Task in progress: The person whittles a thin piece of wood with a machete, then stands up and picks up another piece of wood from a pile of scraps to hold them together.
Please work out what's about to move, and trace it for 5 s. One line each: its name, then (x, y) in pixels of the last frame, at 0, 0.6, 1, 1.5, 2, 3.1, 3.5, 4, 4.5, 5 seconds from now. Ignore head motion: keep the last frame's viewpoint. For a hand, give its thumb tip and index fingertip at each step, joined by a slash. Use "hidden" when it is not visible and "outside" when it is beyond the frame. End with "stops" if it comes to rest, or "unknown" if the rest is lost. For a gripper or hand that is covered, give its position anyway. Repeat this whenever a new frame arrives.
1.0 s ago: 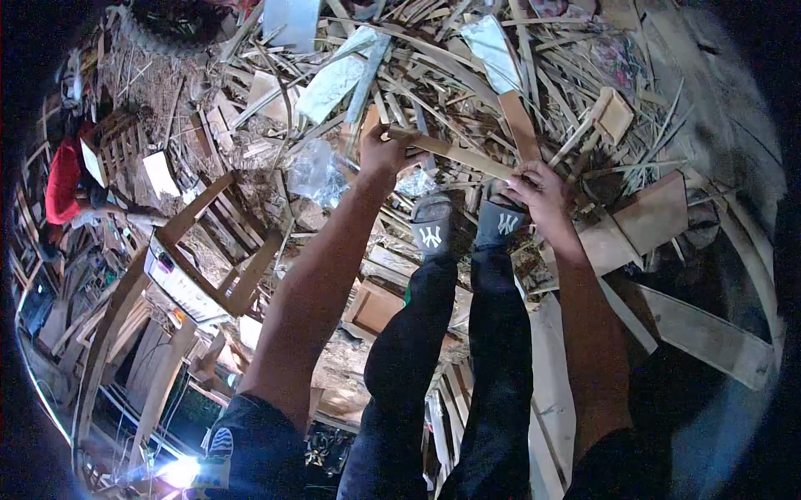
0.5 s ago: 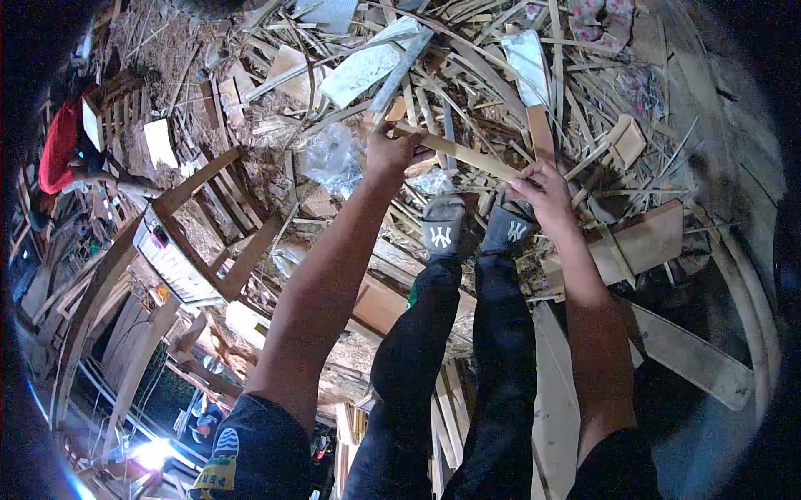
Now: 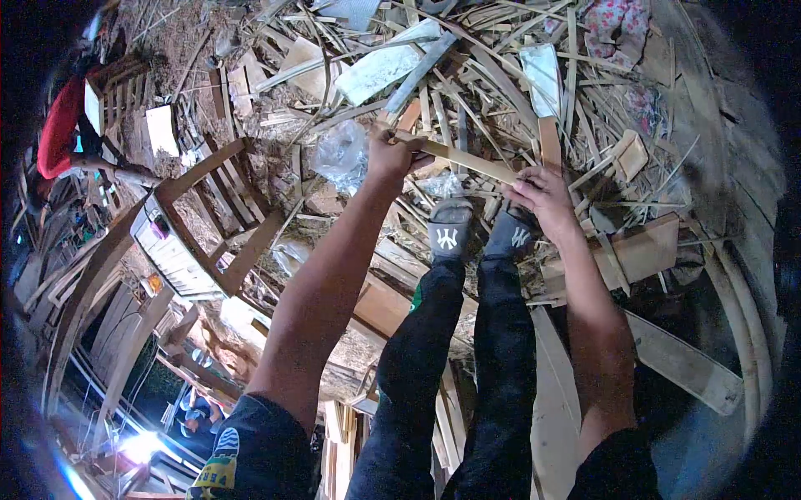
short flat pale wood strip: (463, 159) (450, 153) (458, 154) (469, 155) (489, 161) (584, 158) (557, 115) (606, 140) stops
long thin wood slat: (572, 65) (572, 65) (572, 65) (572, 65) (572, 65) (572, 65) (572, 65) (581, 54) (643, 81) (616, 104)
left hand: (422, 134)/(415, 132) (409, 130)/(408, 133) (416, 132)/(402, 124) (425, 135)/(421, 133) (448, 139)/(444, 137) (540, 113)/(525, 96) (502, 87)/(502, 69) (487, 85)/(504, 71) (536, 94)/(539, 89) (576, 55)/(575, 47)
right hand: (517, 179)/(519, 173) (501, 173)/(504, 168) (510, 175)/(513, 172) (524, 164)/(526, 161) (550, 173)/(548, 172) (606, 181)/(607, 174) (592, 127)/(592, 127) (587, 98)/(588, 93) (656, 137)/(661, 126) (643, 154)/(647, 142)

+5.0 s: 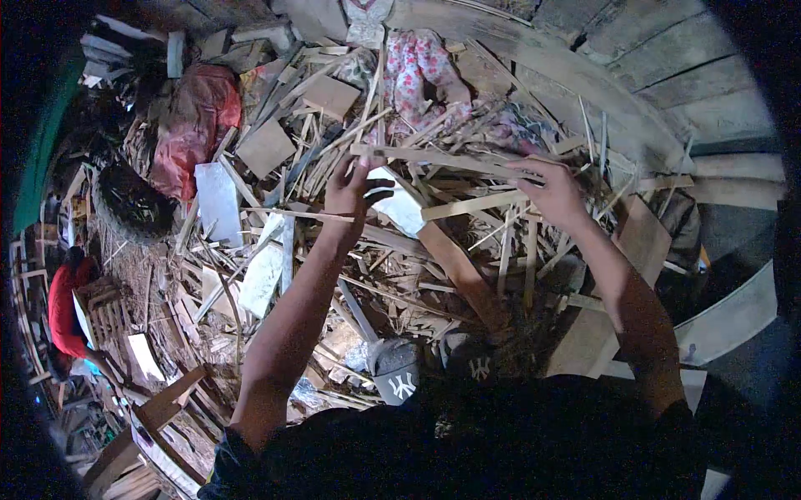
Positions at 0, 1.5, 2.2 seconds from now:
long thin wood slat: (444, 160) (321, 232) (322, 229)
left hand: (364, 153)/(369, 145) (245, 274)/(247, 271) (244, 273)/(231, 273)
right hand: (517, 178)/(511, 162) (392, 190)/(392, 175) (398, 225)/(399, 219)

